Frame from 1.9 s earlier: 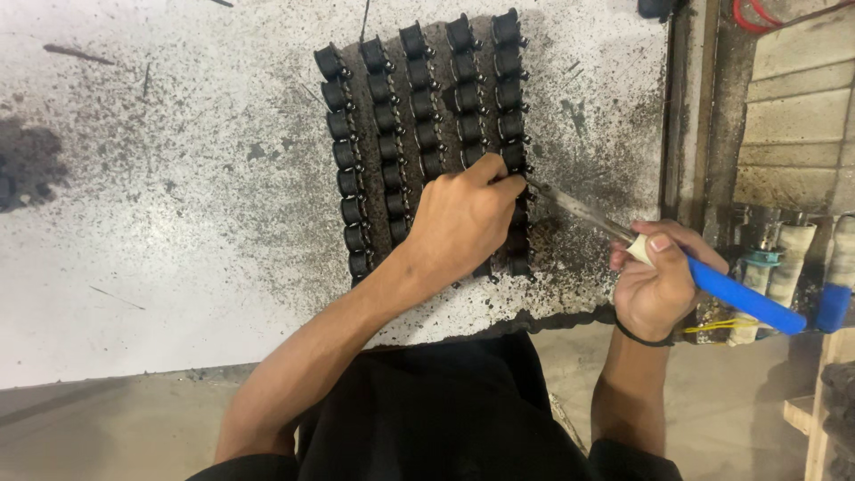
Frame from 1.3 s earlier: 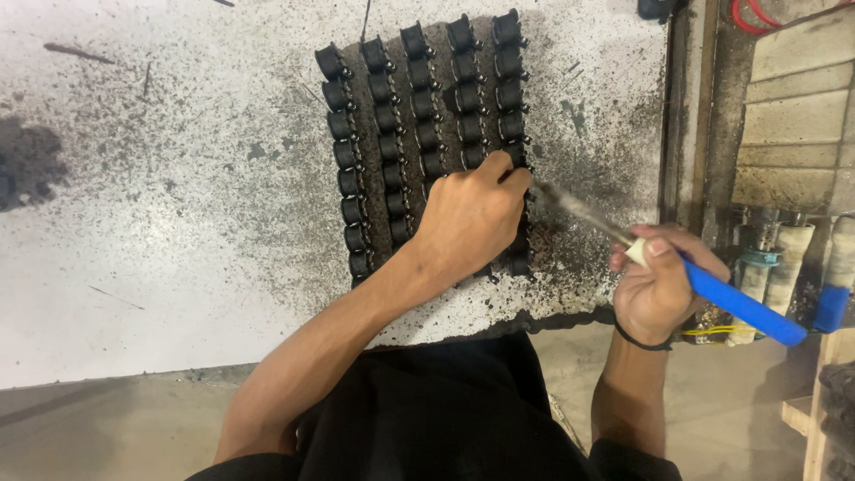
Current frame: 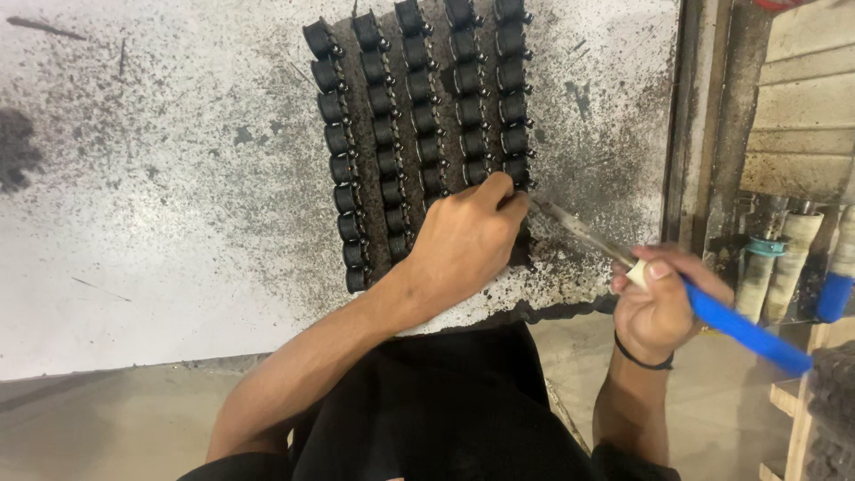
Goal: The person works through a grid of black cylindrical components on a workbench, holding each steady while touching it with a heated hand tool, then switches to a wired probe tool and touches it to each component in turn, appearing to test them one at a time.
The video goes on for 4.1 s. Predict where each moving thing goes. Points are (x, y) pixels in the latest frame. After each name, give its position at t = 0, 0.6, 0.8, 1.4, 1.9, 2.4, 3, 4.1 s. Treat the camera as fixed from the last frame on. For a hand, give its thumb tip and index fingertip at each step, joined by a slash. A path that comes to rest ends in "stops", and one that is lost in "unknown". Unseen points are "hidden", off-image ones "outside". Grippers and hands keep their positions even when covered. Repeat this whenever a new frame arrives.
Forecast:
blue-handled soldering iron: (665, 287) (666, 295) (667, 299) (673, 315) (673, 318) (672, 331) (676, 335) (677, 359)
left hand: (505, 220)/(518, 201) (508, 219)/(519, 206) (514, 212)/(523, 197) (507, 259)/(521, 232) (507, 264)/(521, 235) (509, 253)/(519, 236) (512, 245)/(518, 232) (498, 289)/(517, 258)
right hand: (663, 268)/(655, 262) (656, 277)/(648, 266) (665, 278)/(654, 265) (664, 296)/(649, 290) (664, 299)/(646, 291) (659, 316)/(645, 302) (675, 318)/(675, 301) (670, 336)/(654, 328)

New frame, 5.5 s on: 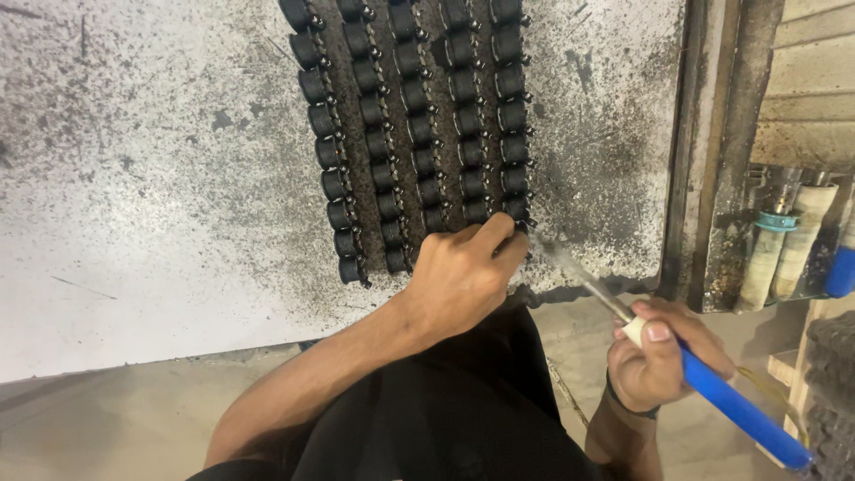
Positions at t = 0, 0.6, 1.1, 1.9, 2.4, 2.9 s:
blue-handled soldering iron: (668, 351) (773, 374) (643, 338) (622, 356) (604, 348) (599, 347)
left hand: (503, 261)/(517, 243) (500, 257)/(514, 230) (492, 251)/(516, 225) (478, 251)/(497, 231) stops
right hand: (657, 330)/(653, 314) (791, 360)/(791, 351) (635, 314)/(633, 302) (618, 329)/(607, 310) (592, 327)/(582, 307) (585, 324)/(576, 304)

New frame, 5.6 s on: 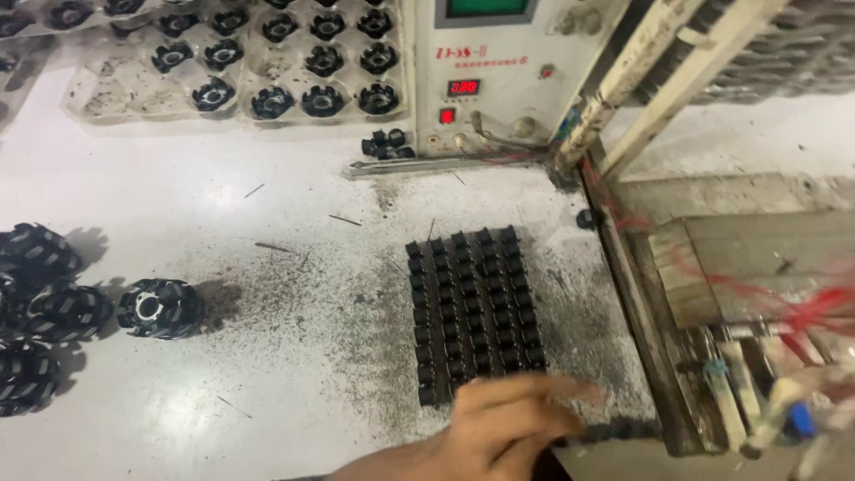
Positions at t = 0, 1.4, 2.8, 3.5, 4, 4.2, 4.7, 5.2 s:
taped two-prong test probe with red wires: hidden (613, 366) (595, 367) (597, 368) (631, 369) (648, 373) (619, 356) (616, 347)
thin solder wire: hidden hidden hidden hidden hidden (477, 465) (432, 466) (432, 455)
left hand: (547, 419)/(568, 429) outside outside outside outside outside outside outside

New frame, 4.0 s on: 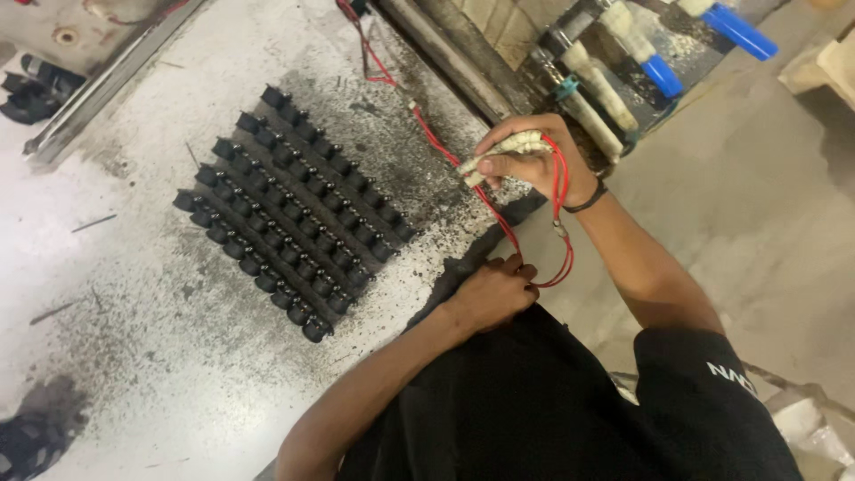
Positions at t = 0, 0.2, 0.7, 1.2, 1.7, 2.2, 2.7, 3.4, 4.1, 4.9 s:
taped two-prong test probe with red wires: (501, 150) (519, 141) (486, 143) (478, 137) (473, 136) (469, 134) (483, 139) (467, 178) (479, 175) (457, 139)
thin solder wire: hidden (440, 315) (404, 345) (397, 339) (393, 339) (388, 336) (398, 333) hidden hidden hidden
left hand: (519, 302)/(521, 296) (529, 320)/(526, 315) (522, 336)/(536, 320) (507, 336)/(528, 315) (500, 336)/(527, 315) (492, 330)/(521, 311) (499, 333)/(525, 312) (537, 322)/(538, 316) (541, 302)/(539, 298) (542, 307)/(539, 299)
right hand: (485, 164)/(482, 154) (494, 150)/(494, 137) (465, 150)/(473, 134) (456, 143)/(466, 125) (449, 142)/(458, 125) (444, 140)/(452, 125) (458, 146)/(468, 128) (450, 199)/(449, 190) (468, 196)/(463, 183) (450, 163)/(444, 150)

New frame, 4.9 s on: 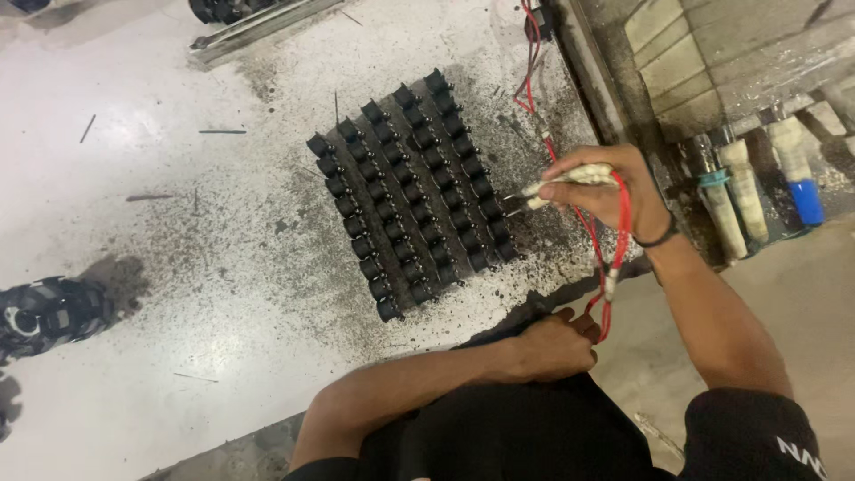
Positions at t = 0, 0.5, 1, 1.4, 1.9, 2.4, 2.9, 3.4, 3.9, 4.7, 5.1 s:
taped two-prong test probe with red wires: (568, 179) (568, 168) (550, 152) (542, 131) (535, 106) (525, 88) (513, 64) (503, 36) (477, 47) (475, 74) (494, 91)
left hand: (572, 363)/(571, 354) (579, 360)/(577, 350) (583, 352)/(580, 341) (585, 349)/(584, 335) (590, 345)/(591, 328) (610, 345)/(632, 298) (606, 348)/(595, 339) (609, 348)/(607, 340) (612, 344)/(604, 336) (608, 340)/(599, 335) (617, 339)/(630, 315)
right hand: (552, 199)/(550, 184) (549, 182)/(549, 169) (537, 162)/(534, 152) (522, 144)/(521, 136) (511, 121)/(510, 113) (501, 101)/(500, 92) (490, 76)/(490, 70) (480, 48)/(480, 39) (457, 61)/(458, 53) (453, 89)/(452, 79) (480, 108)/(478, 95)

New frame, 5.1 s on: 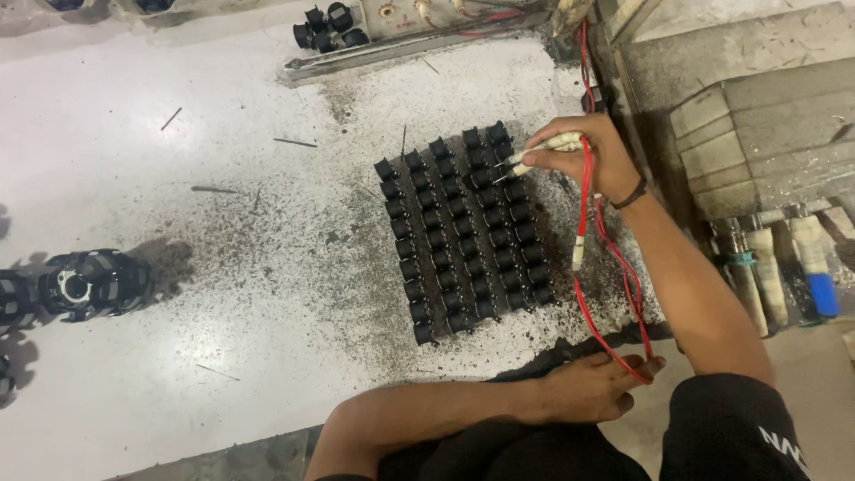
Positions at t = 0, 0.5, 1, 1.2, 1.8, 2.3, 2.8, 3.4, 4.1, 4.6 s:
taped two-prong test probe with red wires: (542, 148) (544, 155) (537, 170) (559, 180) (562, 214) (564, 222) (564, 240) (567, 258) (570, 281) (544, 292)
left hand: (622, 401)/(638, 378) (613, 402)/(617, 387) (614, 394)/(649, 369) (604, 394)/(632, 375) (598, 400)/(623, 378) (597, 394)/(622, 375) (598, 395)/(619, 379) (594, 397)/(624, 376) (593, 396)/(619, 381) (594, 394)/(603, 385)
right hand: (528, 161)/(527, 149) (528, 171)/(529, 157) (518, 182)/(517, 171) (539, 196)/(541, 181) (545, 228)/(546, 210) (548, 235)/(549, 218) (548, 254)/(550, 237) (551, 273)/(552, 257) (553, 292)/(552, 277) (526, 305)/(526, 287)

